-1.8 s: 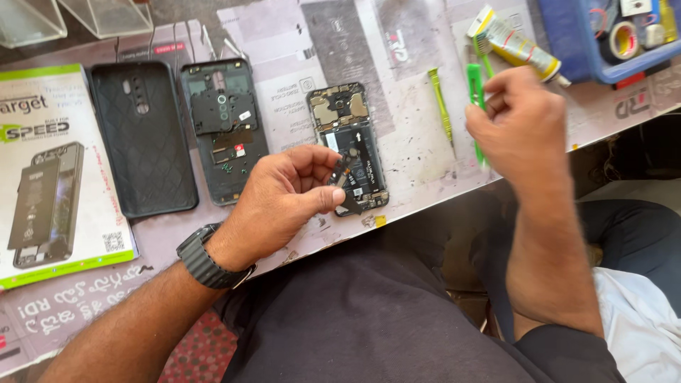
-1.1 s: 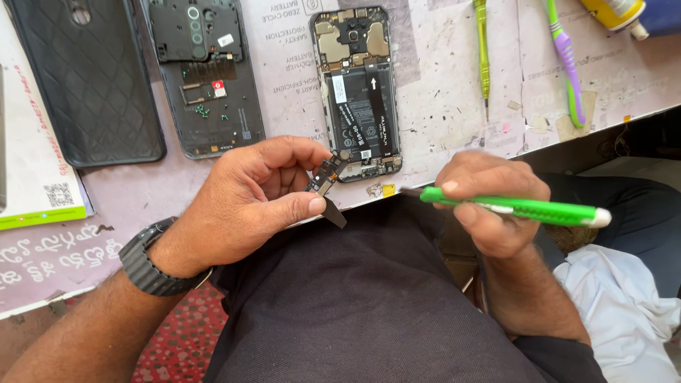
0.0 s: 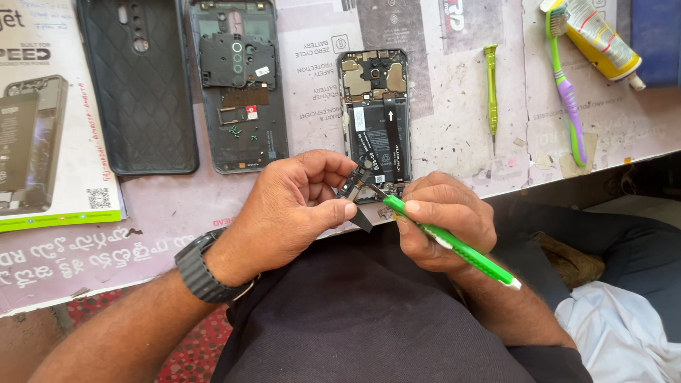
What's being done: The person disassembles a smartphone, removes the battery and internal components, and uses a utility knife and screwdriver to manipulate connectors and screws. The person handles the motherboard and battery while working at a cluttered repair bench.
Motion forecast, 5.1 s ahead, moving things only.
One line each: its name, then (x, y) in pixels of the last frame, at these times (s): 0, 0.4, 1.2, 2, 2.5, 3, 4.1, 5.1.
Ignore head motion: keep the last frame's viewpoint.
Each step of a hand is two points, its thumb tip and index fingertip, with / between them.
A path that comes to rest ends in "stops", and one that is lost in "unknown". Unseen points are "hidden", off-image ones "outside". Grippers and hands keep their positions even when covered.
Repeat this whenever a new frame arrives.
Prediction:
right hand: (395, 206)/(411, 200) (391, 210)/(405, 201) (385, 204)/(394, 193) stops

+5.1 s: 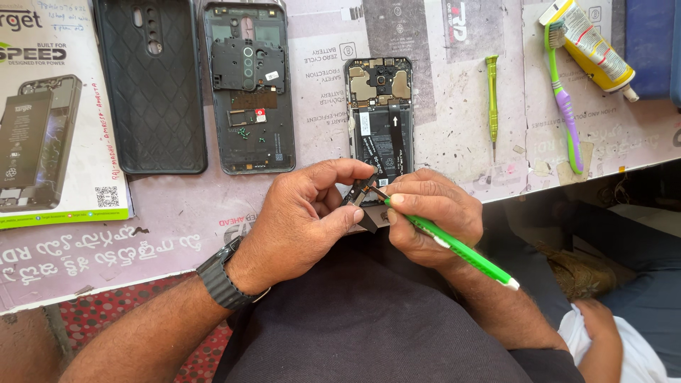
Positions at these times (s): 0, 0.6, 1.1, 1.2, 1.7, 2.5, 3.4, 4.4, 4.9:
green utility knife: (449, 240) (465, 234) (479, 240) (476, 239) (499, 225) (496, 217) (496, 220) (432, 230) (439, 239)
small black phone speaker module: (360, 194) (356, 193) (351, 204) (350, 205) (355, 212) (374, 200) (382, 191) (373, 192) (385, 194)
left hand: (358, 214)/(369, 174) (355, 210)/(364, 172) (350, 219)/(364, 177) (352, 221)/(365, 179) (355, 226)/(372, 190) (349, 212)/(349, 166) (361, 206)/(370, 190) (355, 199)/(364, 187) (370, 215)/(378, 188)
right hand: (388, 204)/(397, 197) (403, 200)/(415, 193) (416, 205)/(422, 196) (411, 205)/(415, 195) (435, 212)/(443, 188) (410, 197)/(425, 183) (429, 186)/(438, 161) (393, 205)/(412, 194) (405, 196)/(423, 188)

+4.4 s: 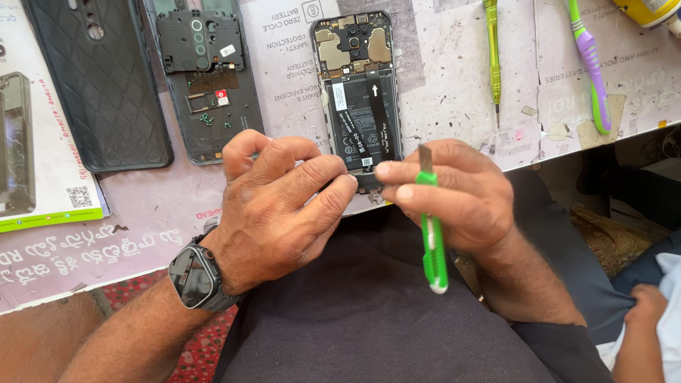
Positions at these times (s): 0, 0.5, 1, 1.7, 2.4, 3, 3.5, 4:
green utility knife: (431, 226) (439, 236) (481, 206) (478, 197) (480, 217) (475, 222) (468, 206) (456, 207)
small black phone speaker module: (367, 182) (380, 184) (371, 180) (370, 178) (371, 174) (377, 180) (381, 175) (381, 175)
left hand: (346, 192)/(351, 181) (361, 210)/(364, 182) (351, 196)/(354, 177) (342, 175)/(352, 177) (345, 176)/(351, 176) (351, 197)/(344, 187) (358, 199)/(352, 181) (358, 197)/(355, 185)
right hand: (388, 197)/(405, 186) (401, 186)/(418, 178) (415, 170)/(435, 144) (411, 159)/(423, 140) (421, 171)/(440, 154) (417, 177)/(442, 158) (420, 177)/(459, 154) (407, 189)/(445, 160)

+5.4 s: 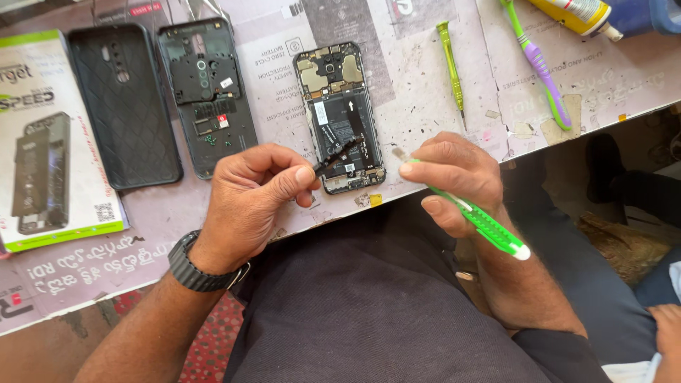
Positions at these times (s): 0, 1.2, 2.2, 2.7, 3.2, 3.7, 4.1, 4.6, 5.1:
green utility knife: (466, 209) (445, 215) stops
small black phone speaker module: (334, 155) (356, 156) (355, 150) stops
left hand: (305, 174)/(310, 173) (322, 175)/(329, 171) (324, 171)/(330, 167) stops
right hand: (421, 198)/(408, 165) (393, 184)/(392, 176) stops

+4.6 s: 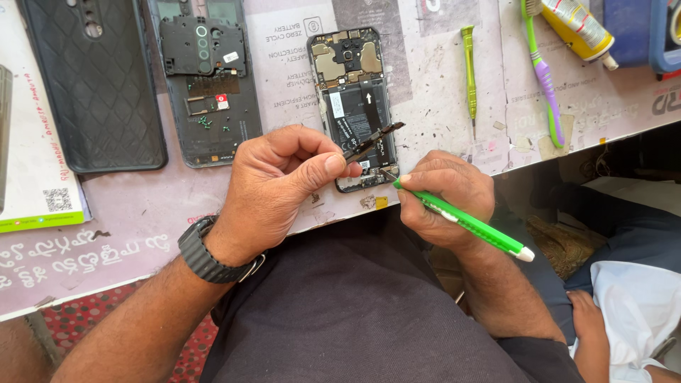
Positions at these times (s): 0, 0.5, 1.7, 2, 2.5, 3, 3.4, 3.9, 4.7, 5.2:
green utility knife: (462, 217) (458, 218) (457, 220) (457, 220) (512, 178) (497, 102) stops
small black phone speaker module: (368, 143) (367, 141) (369, 141) (366, 143) (363, 135) (333, 129) (336, 134) (335, 145) (349, 164) (361, 179)
left hand: (335, 162)/(340, 158) (336, 160)/(340, 159) (336, 161)/(340, 160) (335, 160)/(339, 159) (326, 152)/(331, 149) (291, 136)/(302, 144) (301, 151)/(306, 155) (303, 160)/(308, 162) (313, 165)/(317, 175) (345, 200)/(336, 186)
right hand: (399, 183)/(407, 178) (399, 182)/(406, 176) (399, 184)/(406, 178) (399, 184)/(407, 179) (484, 121)/(488, 123) (506, 75)/(492, 70) (387, 190)/(390, 171) (377, 206)/(368, 186) (379, 164)/(374, 131) (386, 185)/(392, 170)

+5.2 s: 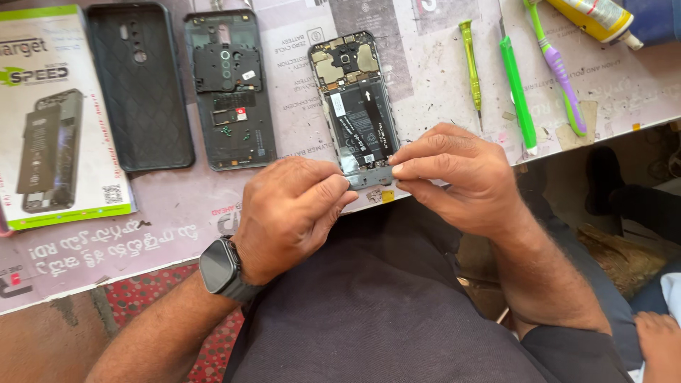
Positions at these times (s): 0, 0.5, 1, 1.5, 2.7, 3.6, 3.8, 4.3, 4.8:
small black phone speaker module: (369, 179) (376, 169) (376, 169) (376, 182) (358, 168) (350, 144) (334, 138) (309, 123) (349, 150)
left hand: (355, 199)/(343, 185) (350, 197)/(350, 181) (350, 198)/(351, 184) (359, 202)/(348, 192) (321, 171)/(325, 172) (317, 158)/(321, 154) (298, 147)/(305, 145) (271, 130)/(281, 139) (311, 162)/(314, 159)
right hand: (397, 185)/(397, 169) (399, 181)/(412, 156) (400, 177)/(408, 157) (396, 181)/(402, 168) (384, 184)/(383, 172) (382, 211)/(377, 176) (382, 210)/(378, 181) (385, 211)/(381, 182) (392, 192)/(414, 154)

